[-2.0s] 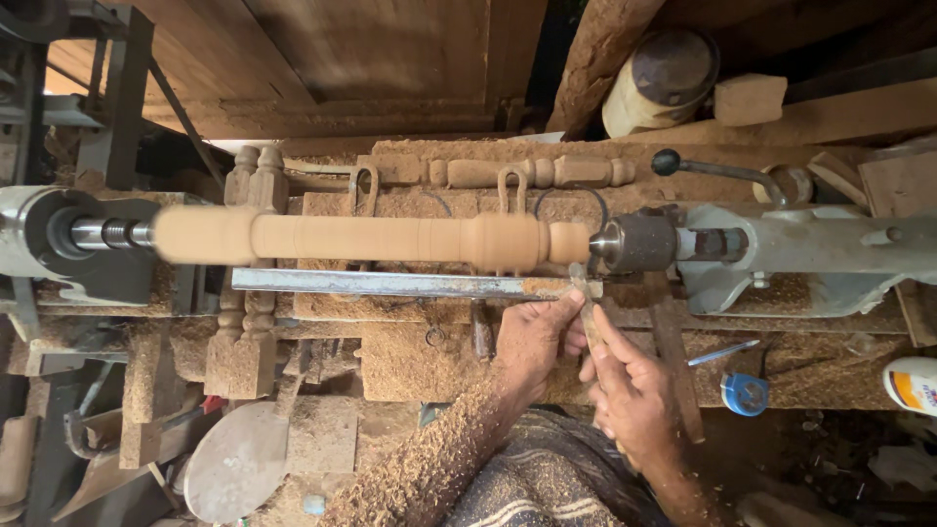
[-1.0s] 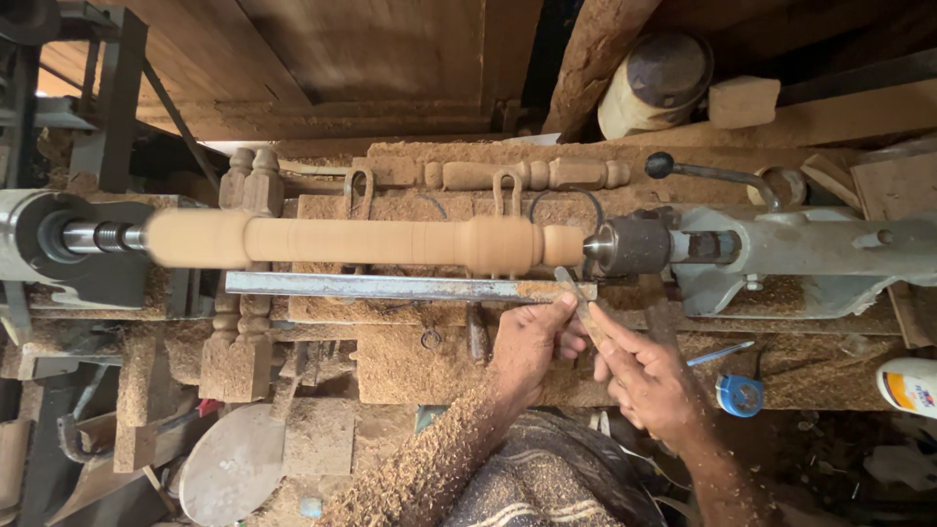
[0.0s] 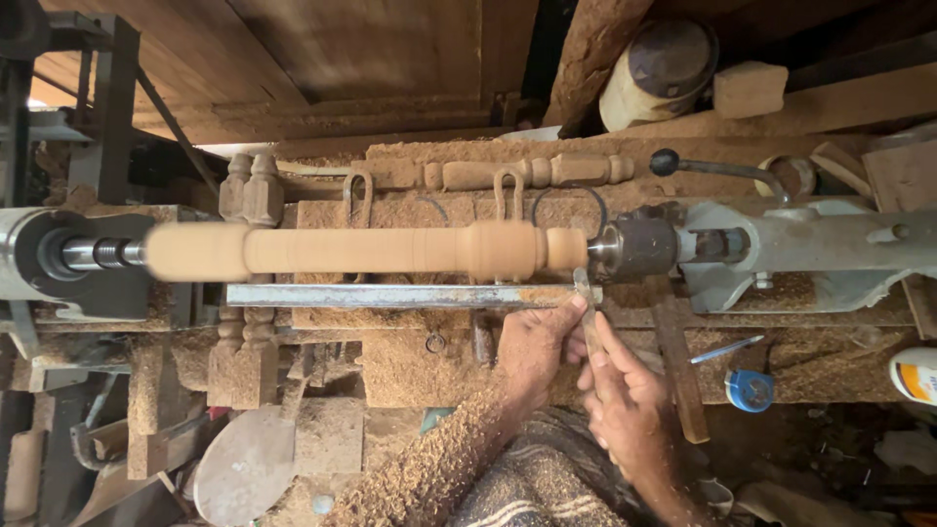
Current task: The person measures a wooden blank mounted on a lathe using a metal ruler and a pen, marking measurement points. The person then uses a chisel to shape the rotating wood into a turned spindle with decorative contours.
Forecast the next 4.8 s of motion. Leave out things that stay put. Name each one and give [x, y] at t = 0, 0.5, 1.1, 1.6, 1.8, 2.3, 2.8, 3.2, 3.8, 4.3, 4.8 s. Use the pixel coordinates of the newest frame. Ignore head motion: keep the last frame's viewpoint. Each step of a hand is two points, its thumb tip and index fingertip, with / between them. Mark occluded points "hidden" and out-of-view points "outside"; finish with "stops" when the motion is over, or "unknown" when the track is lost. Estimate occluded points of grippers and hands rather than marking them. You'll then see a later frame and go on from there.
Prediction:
right hand: [595, 358]/[598, 318] [608, 354]/[599, 316] [615, 346]/[603, 309] [603, 355]/[598, 316] [597, 357]/[599, 319] [602, 355]/[602, 316] [613, 350]/[603, 308] [612, 346]/[600, 308] [598, 359]/[596, 319] [597, 359]/[595, 319] [612, 344]/[601, 306]

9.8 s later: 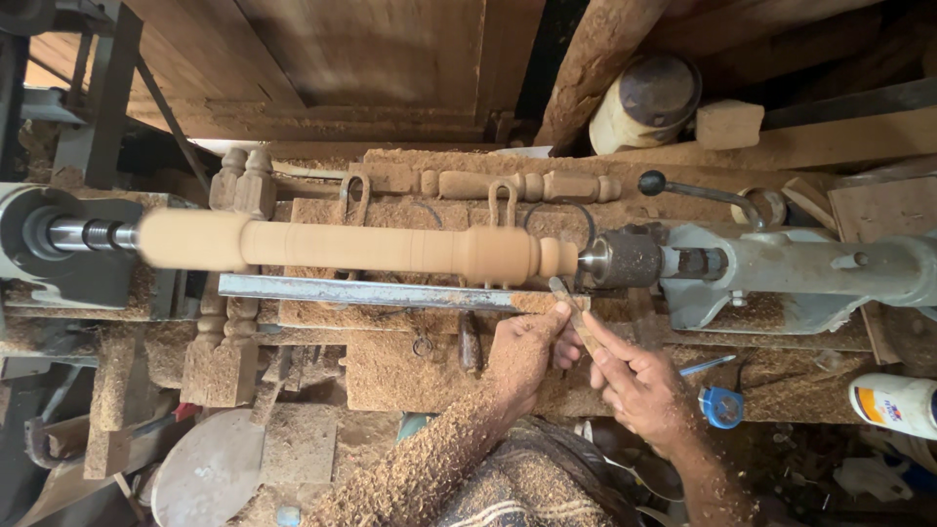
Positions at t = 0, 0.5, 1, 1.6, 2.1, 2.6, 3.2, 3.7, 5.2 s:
flat metal turning chisel: [587, 335] [587, 339] [582, 351] [585, 345] [589, 338] [592, 342] [576, 346] [563, 346] [562, 342]
left hand: [561, 308]/[575, 327] [566, 308]/[581, 322] [567, 313]/[573, 335] [562, 311]/[571, 334] [561, 309]/[573, 328] [566, 309]/[577, 331] [561, 311]/[570, 324] [532, 314]/[542, 320] [536, 313]/[546, 324]
right hand: [598, 357]/[588, 320] [594, 360]/[589, 323] [579, 370]/[586, 329] [590, 365]/[585, 326] [599, 359]/[588, 321] [599, 362]/[590, 324] [574, 366]/[580, 327] [566, 365]/[559, 320] [574, 363]/[561, 325]

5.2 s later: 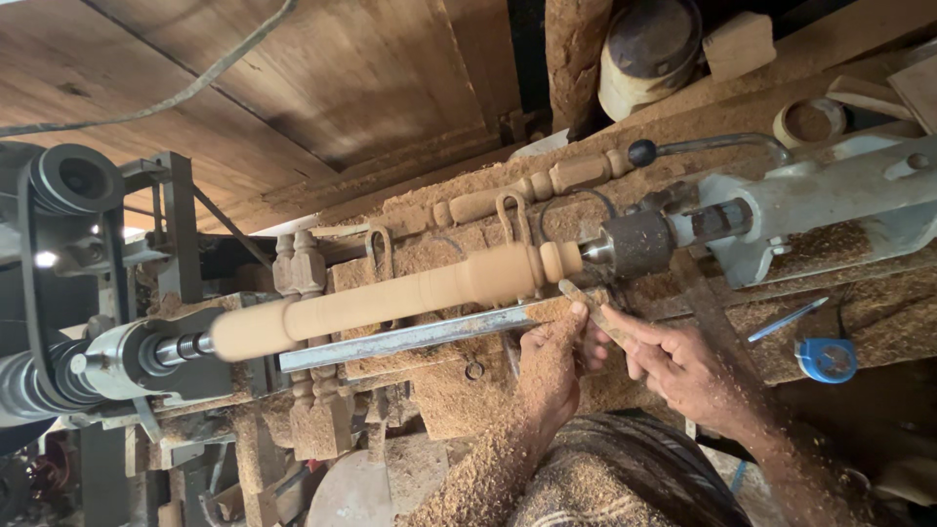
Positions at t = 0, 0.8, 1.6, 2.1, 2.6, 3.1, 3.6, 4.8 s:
flat metal turning chisel: [615, 329] [615, 333] [617, 330] [620, 325] [693, 356] [670, 356] [624, 340] [623, 338]
left hand: [576, 308]/[592, 315] [580, 306]/[595, 320] [585, 303]/[598, 314] [580, 306]/[597, 317] [653, 363]/[663, 357] [649, 361]/[658, 352] [592, 307]/[612, 329] [589, 303]/[610, 328]
right hand: [634, 347]/[612, 311] [622, 355]/[606, 317] [629, 350]/[613, 312] [635, 343]/[613, 307] [688, 375]/[674, 337] [690, 374]/[678, 351] [637, 359]/[622, 318] [633, 358]/[621, 316]

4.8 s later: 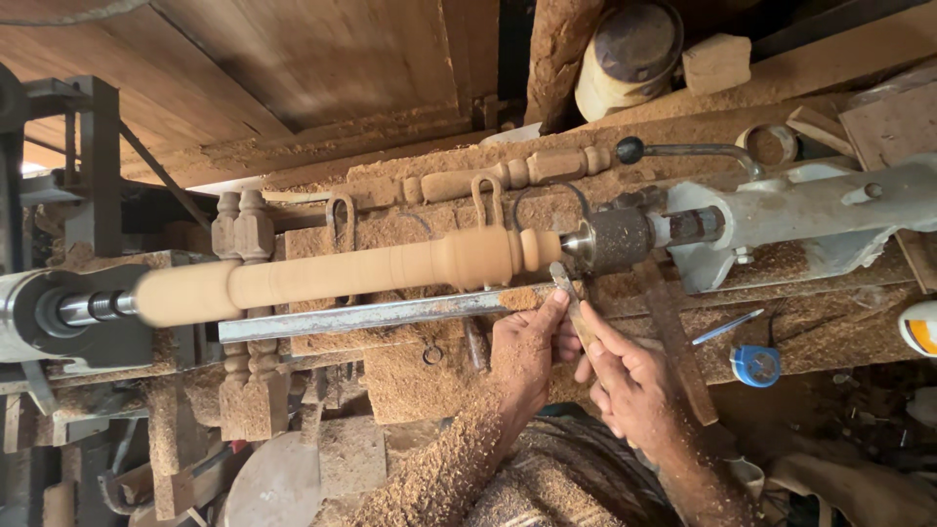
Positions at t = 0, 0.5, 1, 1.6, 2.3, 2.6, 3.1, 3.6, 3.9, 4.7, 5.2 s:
flat metal turning chisel: [586, 331] [581, 334] [586, 329] [651, 360] [588, 354] [589, 339] [588, 342] [581, 343] [574, 347] [575, 342] [585, 339]
left hand: [557, 294]/[574, 320] [557, 296]/[571, 321] [556, 296]/[572, 321] [659, 420]/[664, 409] [565, 315]/[578, 336] [566, 305]/[583, 332] [568, 309]/[583, 333] [555, 311]/[572, 336] [546, 316]/[563, 339] [545, 316]/[559, 340] [551, 309]/[566, 333]
right hand: [593, 351]/[585, 310] [586, 354]/[582, 309] [594, 348]/[584, 307] [673, 379]/[651, 337] [592, 383]/[595, 329] [598, 371]/[595, 327] [595, 373]/[591, 330] [586, 374]/[577, 329] [582, 376]/[570, 331] [583, 373]/[569, 323] [592, 362]/[578, 321]

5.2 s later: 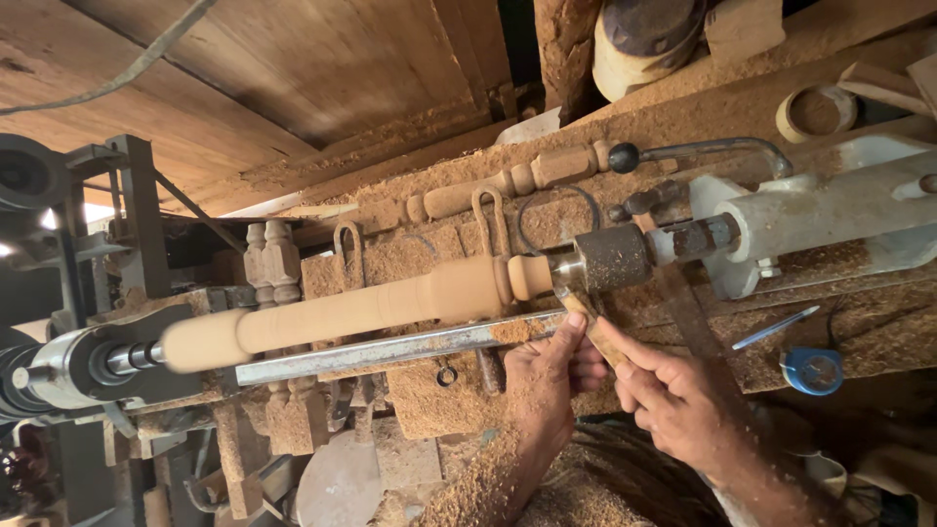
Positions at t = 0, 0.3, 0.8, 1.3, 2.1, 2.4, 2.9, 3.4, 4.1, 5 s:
flat metal turning chisel: [611, 348] [614, 341] [767, 355] [786, 319] [754, 328] [742, 325] [738, 324] [773, 316] [737, 390] [604, 346]
black outside calipers: hidden hidden [601, 299] [630, 355] [453, 253] [444, 249] [443, 250] [502, 274] [591, 304] hidden
left hand: [571, 319]/[589, 343] [580, 326]/[594, 347] [597, 323]/[622, 283] [620, 400]/[631, 383] [371, 237]/[366, 224] [360, 220]/[358, 213] [354, 221]/[358, 216] [482, 253]/[482, 237] [597, 348]/[618, 329] [576, 317]/[596, 341]
right hand: [620, 373]/[604, 327] [637, 368]/[615, 325] [785, 393]/[773, 340] [803, 360]/[797, 298] [764, 369]/[755, 304] [754, 363]/[745, 299] [751, 359]/[743, 297] [792, 353]/[783, 284] [702, 413]/[693, 389] [619, 377]/[608, 332]

